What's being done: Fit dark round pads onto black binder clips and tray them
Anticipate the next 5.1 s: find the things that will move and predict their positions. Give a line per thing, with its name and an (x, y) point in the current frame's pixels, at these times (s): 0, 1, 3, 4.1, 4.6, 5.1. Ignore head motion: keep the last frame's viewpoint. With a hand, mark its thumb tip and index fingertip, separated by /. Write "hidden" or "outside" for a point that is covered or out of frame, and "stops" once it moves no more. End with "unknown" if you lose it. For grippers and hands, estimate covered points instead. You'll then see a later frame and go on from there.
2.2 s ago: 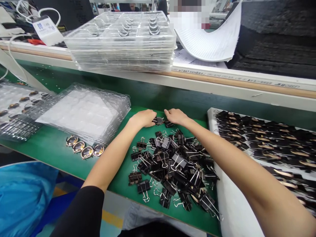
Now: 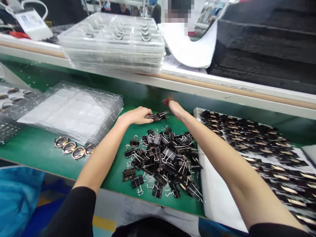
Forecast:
gold watch case with dark pad: (157, 117) (275, 200) stops
black binder clip: (151, 117) (257, 195) stops
black binder clip: (162, 115) (291, 207) (288, 205) stops
left hand: (152, 121)/(152, 119) (170, 126)/(167, 123) outside outside outside outside

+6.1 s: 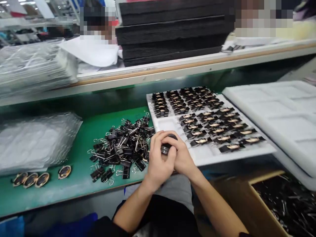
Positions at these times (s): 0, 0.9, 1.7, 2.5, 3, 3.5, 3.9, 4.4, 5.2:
handful of dark round pads: (168, 144) (97, 134) (106, 132) stops
dark round pad: hidden hidden (108, 119) (147, 113) (125, 127) (115, 131) (120, 124) (109, 123) (112, 123)
gold watch case: (64, 172) (64, 172) (64, 172) (66, 173) (90, 157) (121, 134) (126, 129) (111, 124) (115, 126)
left hand: (172, 149)/(170, 135) (96, 129)/(100, 127) (95, 126)/(107, 127) (59, 171)/(62, 168) (86, 160)/(74, 151) (116, 140)/(114, 122) (116, 124)/(118, 119) (106, 122)/(107, 122) (115, 127)/(113, 124)
right hand: (158, 153)/(159, 147) (97, 140)/(90, 137) (108, 121)/(106, 118) (146, 112)/(148, 108) (129, 127)/(127, 125) (123, 135)/(116, 128) (122, 127)/(127, 119) (124, 122)/(123, 124) (119, 106)/(123, 107)

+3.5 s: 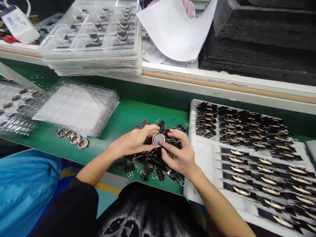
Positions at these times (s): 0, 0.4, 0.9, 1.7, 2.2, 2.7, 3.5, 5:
dark round pad: (159, 140) (164, 133) (142, 113) (146, 116) (150, 116) (152, 116) (148, 113) (151, 114)
gold watch case: (159, 140) (165, 136) (143, 113) (147, 117) (150, 118) (153, 117) (149, 114) (152, 115)
black binder clip: hidden hidden (159, 122) (159, 116) (159, 118) (159, 118) (154, 113) (145, 113)
left hand: (155, 147)/(159, 129) (162, 132)/(164, 126) (141, 112)/(141, 111) (148, 121)/(146, 117) (151, 120)/(148, 116) (153, 120)/(151, 116) (152, 118)/(151, 110) (147, 116)/(150, 110)
right hand: (164, 147)/(163, 141) (165, 136)/(172, 128) (159, 121)/(157, 121) (159, 99)/(162, 101) (162, 103)/(165, 101) (163, 103)/(165, 101) (159, 107)/(158, 106) (160, 108)/(161, 112)

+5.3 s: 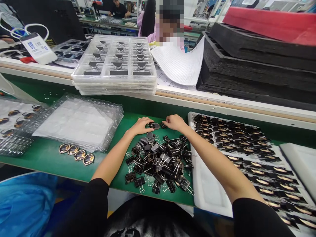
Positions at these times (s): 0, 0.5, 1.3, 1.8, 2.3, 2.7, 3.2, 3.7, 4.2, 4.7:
dark round pad: (157, 125) (156, 125) (160, 125) (159, 124) (178, 130) (272, 202) (255, 203) hidden hidden hidden
gold watch case: (157, 126) (156, 126) (160, 126) (159, 126) (177, 131) (272, 205) (255, 205) hidden hidden hidden
black binder clip: (151, 125) (151, 124) (155, 124) (156, 125) (172, 131) (256, 201) (241, 202) hidden hidden hidden
black binder clip: (163, 125) (162, 127) (163, 127) (164, 125) (184, 131) (289, 209) (269, 209) hidden hidden hidden
gold watch case: (88, 159) (88, 159) (88, 159) (88, 159) (88, 159) (88, 159) (88, 159) (89, 160) (90, 161) (117, 153)
left hand: (154, 129)/(155, 122) (153, 127)/(155, 122) (157, 126)/(158, 121) (155, 124)/(156, 122) (149, 115)/(152, 116) (152, 115)/(152, 117) (146, 112)/(147, 114) (99, 159)/(100, 154) (94, 162)/(88, 155) (120, 156)/(117, 147)
right hand: (163, 123)/(166, 125) (165, 109)/(166, 112) (167, 113)/(167, 113) (166, 109)/(163, 111) (180, 132)/(178, 131) (275, 205)/(268, 202) (257, 207)/(252, 198) (187, 161)/(181, 159) (146, 139)/(146, 142) (165, 145)/(162, 144)

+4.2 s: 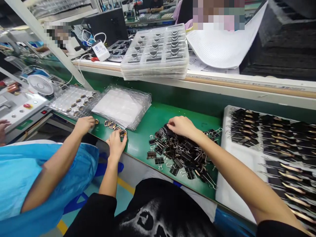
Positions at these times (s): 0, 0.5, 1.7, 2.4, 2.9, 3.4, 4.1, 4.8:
gold watch case: (122, 134) (142, 132) (177, 112) (177, 114) (177, 115) (177, 114) (176, 115) (179, 116)
dark round pad: hidden (184, 126) (177, 112) (177, 113) (177, 114) (177, 114) (176, 114) (179, 116)
black binder clip: hidden hidden (215, 130) (211, 123) (187, 114) (184, 118) stops
left hand: (125, 135)/(122, 130) (144, 135)/(143, 128) (178, 112)/(180, 107) (178, 117)/(178, 116) (178, 118)/(179, 115) (178, 117)/(178, 115) (177, 118)/(178, 116) (181, 119)/(180, 117)
right hand: (169, 124)/(169, 127) (187, 125)/(185, 128) (211, 131)/(206, 128) (211, 121)/(208, 123) (186, 114)/(184, 114) (184, 120)/(187, 122) (191, 108)/(195, 107) (192, 108)/(194, 107)

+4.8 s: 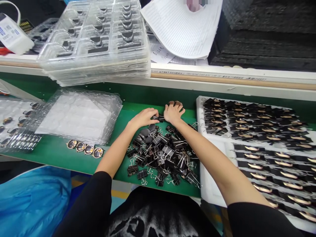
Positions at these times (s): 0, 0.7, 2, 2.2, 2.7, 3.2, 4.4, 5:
black binder clip: (161, 118) (148, 114) (153, 113) (153, 113) (152, 112) (151, 112) (152, 117) (153, 117)
black binder clip: hidden (171, 123) hidden hidden (166, 121) (163, 118) stops
left hand: (158, 121)/(156, 118) (149, 115)/(153, 112) (153, 115)/(157, 111) (154, 115)/(157, 111) (152, 115)/(155, 110) (151, 116)/(153, 111) (152, 122)/(154, 117) (154, 122)/(158, 116)
right hand: (166, 105)/(169, 104) (169, 121)/(171, 124) (170, 106)/(171, 105) (164, 106)/(167, 104) (169, 120)/(166, 123) (165, 105)/(169, 110) (167, 106)/(169, 103) (167, 106)/(169, 105)

